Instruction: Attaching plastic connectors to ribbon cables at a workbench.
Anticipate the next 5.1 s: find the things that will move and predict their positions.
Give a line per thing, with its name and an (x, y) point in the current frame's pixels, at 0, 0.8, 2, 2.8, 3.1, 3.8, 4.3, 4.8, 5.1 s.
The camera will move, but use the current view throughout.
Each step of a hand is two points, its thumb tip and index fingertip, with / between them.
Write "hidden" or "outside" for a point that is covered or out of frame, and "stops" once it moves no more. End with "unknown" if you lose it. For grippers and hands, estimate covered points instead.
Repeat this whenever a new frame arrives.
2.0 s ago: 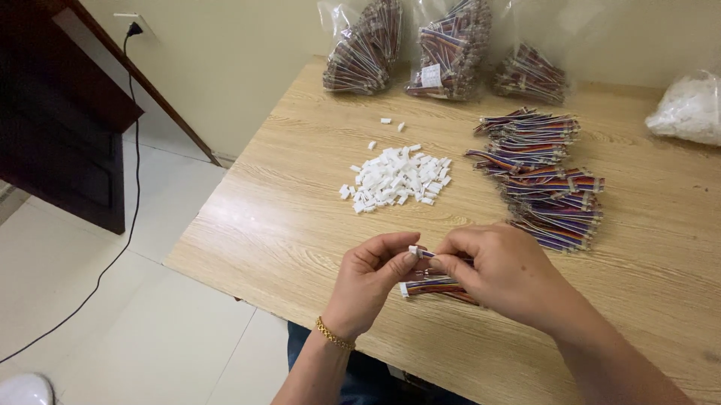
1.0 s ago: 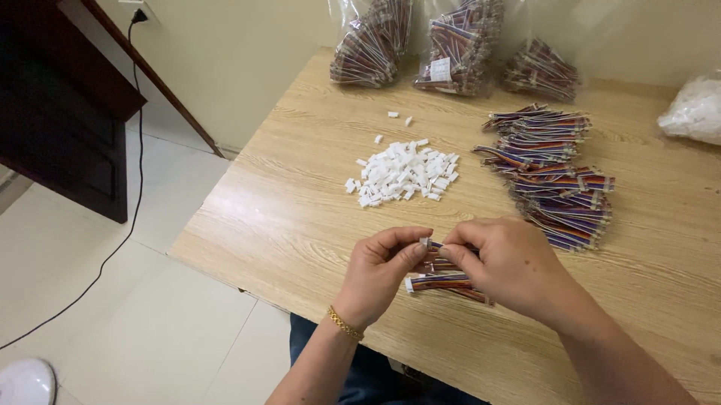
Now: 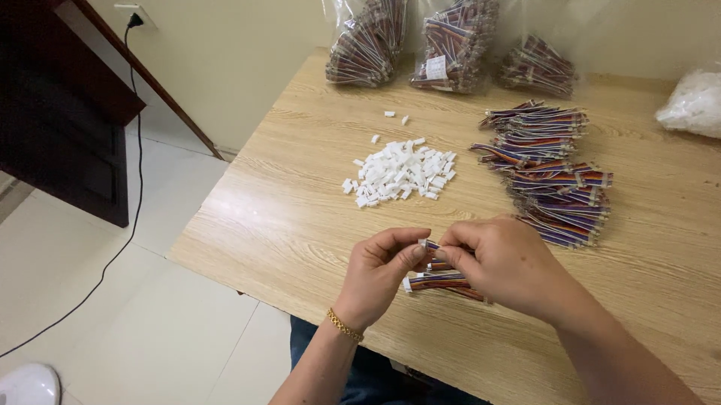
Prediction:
multicolored ribbon cable: (438, 247) (433, 248) (452, 228) (451, 225) (440, 222) (441, 234) stops
white plastic connector: (422, 243) (421, 247) (420, 220) (417, 216) (421, 215) (420, 228) (418, 230) stops
left hand: (423, 248)/(426, 232) (421, 252)/(425, 239) (420, 232)/(427, 228) (416, 232)/(420, 234) (425, 236)/(429, 235) (419, 232)/(423, 224) (413, 234)/(419, 227) (416, 238)/(421, 229) (415, 240)/(421, 231)
right hand: (444, 252)/(454, 260) (433, 248)/(444, 259) (456, 235)/(457, 250) (447, 233)/(445, 222) (440, 236)/(441, 238) (440, 247)/(441, 252) (443, 252)/(442, 256) (447, 247)/(454, 256) (447, 246)/(453, 256)

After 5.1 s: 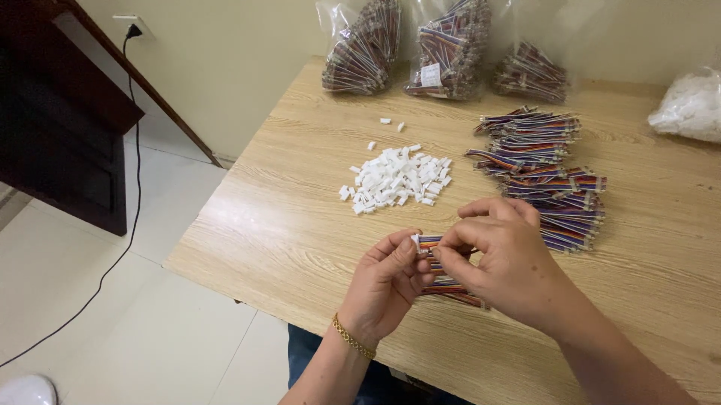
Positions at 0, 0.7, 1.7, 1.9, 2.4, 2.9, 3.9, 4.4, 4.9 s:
multicolored ribbon cable: hidden hidden hidden hidden hidden (506, 166) (451, 213) (446, 216) (443, 215)
left hand: (410, 245)/(416, 236) (413, 245)/(416, 236) (418, 247)/(418, 237) (419, 245)/(418, 236) (404, 240)/(406, 227) (399, 250)/(401, 241) (440, 229)/(442, 234) (433, 228)/(434, 234) (435, 227)/(436, 235)
right hand: (442, 252)/(447, 261) (440, 251)/(446, 257) (436, 248)/(442, 254) (434, 249)/(442, 255) (462, 198)/(458, 198) (495, 167)/(525, 176) (455, 220)/(447, 218) (455, 222)/(445, 214) (449, 221)/(440, 211)

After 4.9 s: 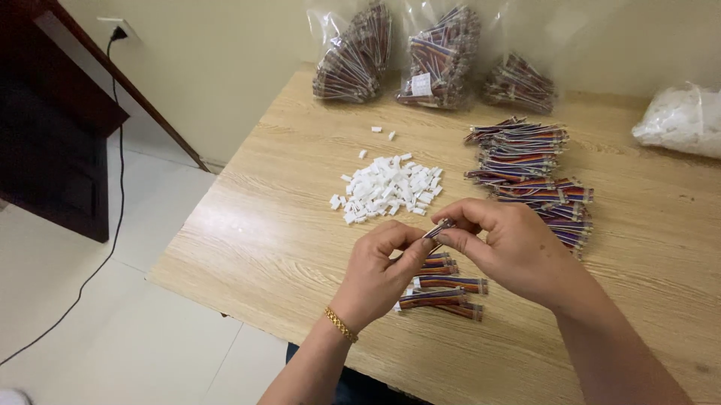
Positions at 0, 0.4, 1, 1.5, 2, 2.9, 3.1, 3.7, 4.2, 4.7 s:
multicolored ribbon cable: (436, 230) (437, 226) (425, 243) (426, 245) (423, 250) (434, 242) (433, 242) (433, 235) (427, 243) (428, 245)
white plastic connector: hidden hidden hidden hidden hidden hidden (370, 216) (386, 227) (403, 240) (408, 241)
left hand: (428, 242)/(430, 250) (409, 241)/(414, 247) (419, 246)/(420, 249) (417, 248)/(416, 254) (411, 249)/(413, 257) (354, 226)/(353, 219) (372, 217)/(371, 215) (384, 220)/(383, 220) (395, 239)/(399, 228) (399, 241)/(403, 230)
right hand: (442, 236)/(433, 226) (462, 219)/(455, 201) (430, 244)/(426, 238) (434, 245)/(435, 246) (429, 248)/(437, 250) (438, 242)/(439, 249) (438, 242)/(436, 249) (436, 239)/(441, 251) (435, 249)/(436, 257) (435, 249)/(433, 257)

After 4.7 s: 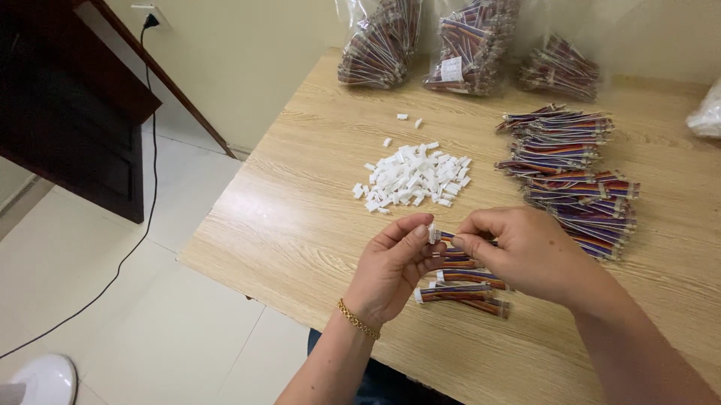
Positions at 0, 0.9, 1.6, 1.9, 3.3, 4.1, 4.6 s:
left hand: (423, 233)/(428, 221) (427, 234)/(430, 223) (429, 234)/(431, 223) (427, 234)/(431, 221) (429, 234)/(433, 225) (431, 235)/(435, 223) (436, 240)/(434, 230)
right hand: (460, 242)/(458, 250) (463, 240)/(462, 246) (463, 239)/(467, 251) (469, 243)/(468, 252) stops

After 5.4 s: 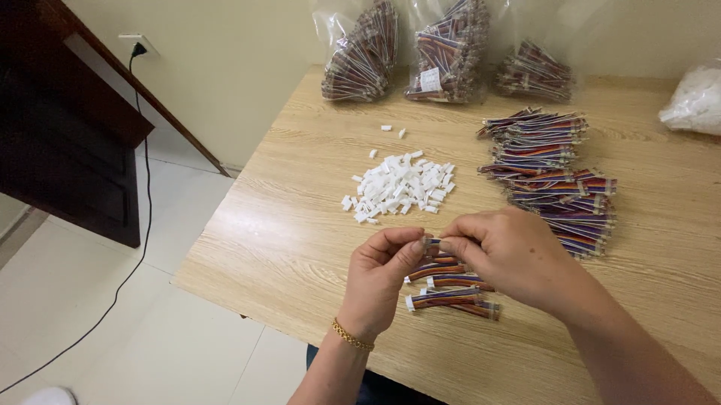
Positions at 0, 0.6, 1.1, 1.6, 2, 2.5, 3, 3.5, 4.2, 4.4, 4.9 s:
multicolored ribbon cable: (439, 242) (437, 243) (438, 241) (438, 244) (436, 242) (437, 244) (434, 248) (435, 247) (444, 257) (441, 264) (436, 276)
white plastic connector: (425, 241) (425, 241) (427, 238) (427, 242) (422, 240) (424, 242) (422, 246) (426, 244) (434, 254) (432, 263) (428, 274)
left hand: (420, 247)/(418, 236) (420, 247)/(420, 237) (422, 244)/(422, 234) (424, 250)/(422, 240) (422, 249)/(418, 233) (425, 249)/(426, 238) (423, 254)/(426, 246) (426, 252)/(427, 242) (437, 258)/(438, 245) (434, 267)/(437, 255) (434, 279)/(438, 268)
right hand: (444, 246)/(446, 246) (441, 243)/(450, 245) (443, 246)/(454, 248) (445, 245)/(449, 246) (442, 244)/(451, 245) (444, 246)/(454, 252) (441, 249)/(450, 257) (441, 245)/(455, 255) (449, 258)/(460, 268) (446, 266)/(454, 276) (442, 281)/(452, 290)

